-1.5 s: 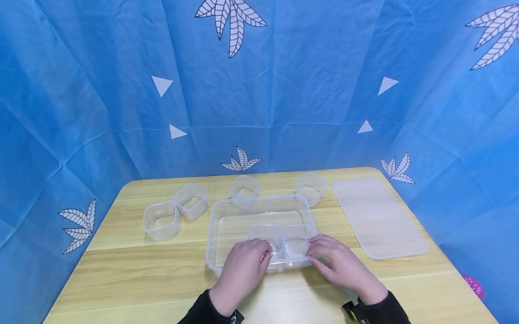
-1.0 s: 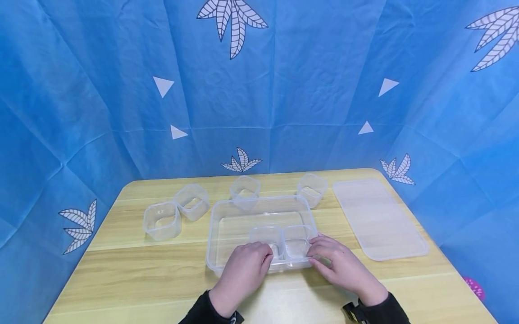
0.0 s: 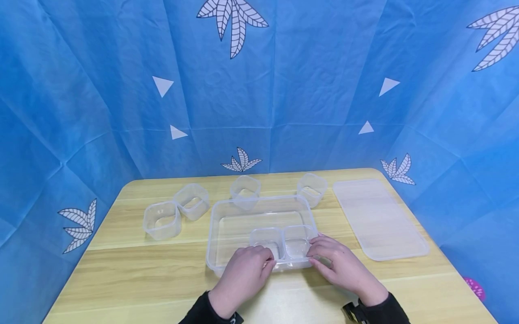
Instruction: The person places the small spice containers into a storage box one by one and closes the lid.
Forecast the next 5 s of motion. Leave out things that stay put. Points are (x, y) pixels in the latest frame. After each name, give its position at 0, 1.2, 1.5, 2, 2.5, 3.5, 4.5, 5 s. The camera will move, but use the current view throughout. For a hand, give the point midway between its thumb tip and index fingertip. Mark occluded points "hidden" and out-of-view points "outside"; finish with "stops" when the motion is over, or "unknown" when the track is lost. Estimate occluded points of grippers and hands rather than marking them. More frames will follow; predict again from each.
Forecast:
left hand: (268, 265) (252, 247) (243, 242) (227, 235) (215, 230) (185, 224) (166, 220) (165, 223)

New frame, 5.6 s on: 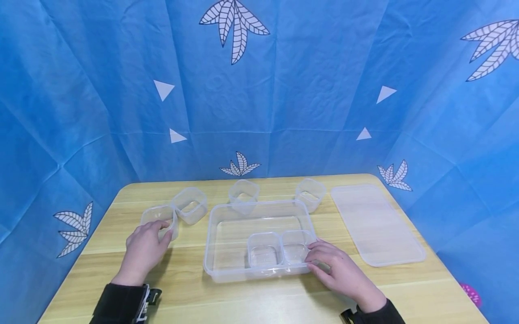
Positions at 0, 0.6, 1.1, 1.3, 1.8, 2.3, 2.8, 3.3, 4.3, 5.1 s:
small clear square plastic container: (160, 223) (160, 223) (161, 225) (161, 227) (162, 231) (165, 231) (169, 227) (179, 225) (213, 229) (227, 241)
left hand: (163, 229) (162, 232) (162, 234) (162, 232) (163, 230) (165, 228) (169, 226) (182, 226) (218, 233) (228, 244)

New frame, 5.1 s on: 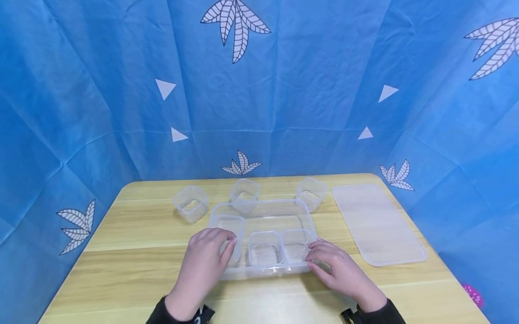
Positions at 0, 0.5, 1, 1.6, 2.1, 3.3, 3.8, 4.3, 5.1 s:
small clear square plastic container: (227, 239) (228, 243) (229, 245) (229, 247) (229, 249) stops
left hand: (229, 242) (231, 247) (233, 250) (234, 256) (233, 260) (233, 265) stops

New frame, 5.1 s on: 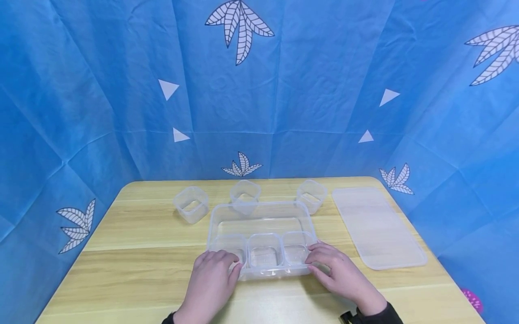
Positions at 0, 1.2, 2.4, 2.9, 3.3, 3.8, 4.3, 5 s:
left hand: (233, 267) (217, 258) (197, 229) (191, 221) (188, 215) stops

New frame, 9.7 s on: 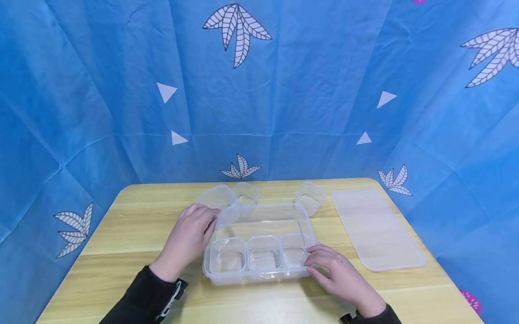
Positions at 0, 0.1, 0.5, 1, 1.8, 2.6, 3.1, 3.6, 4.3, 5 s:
small clear square plastic container: (219, 205) (220, 206) (222, 208) (226, 211) (227, 219) (228, 223) stops
left hand: (213, 217) (213, 218) (215, 221) (218, 225) (218, 229) (217, 233) (217, 235) (217, 238) stops

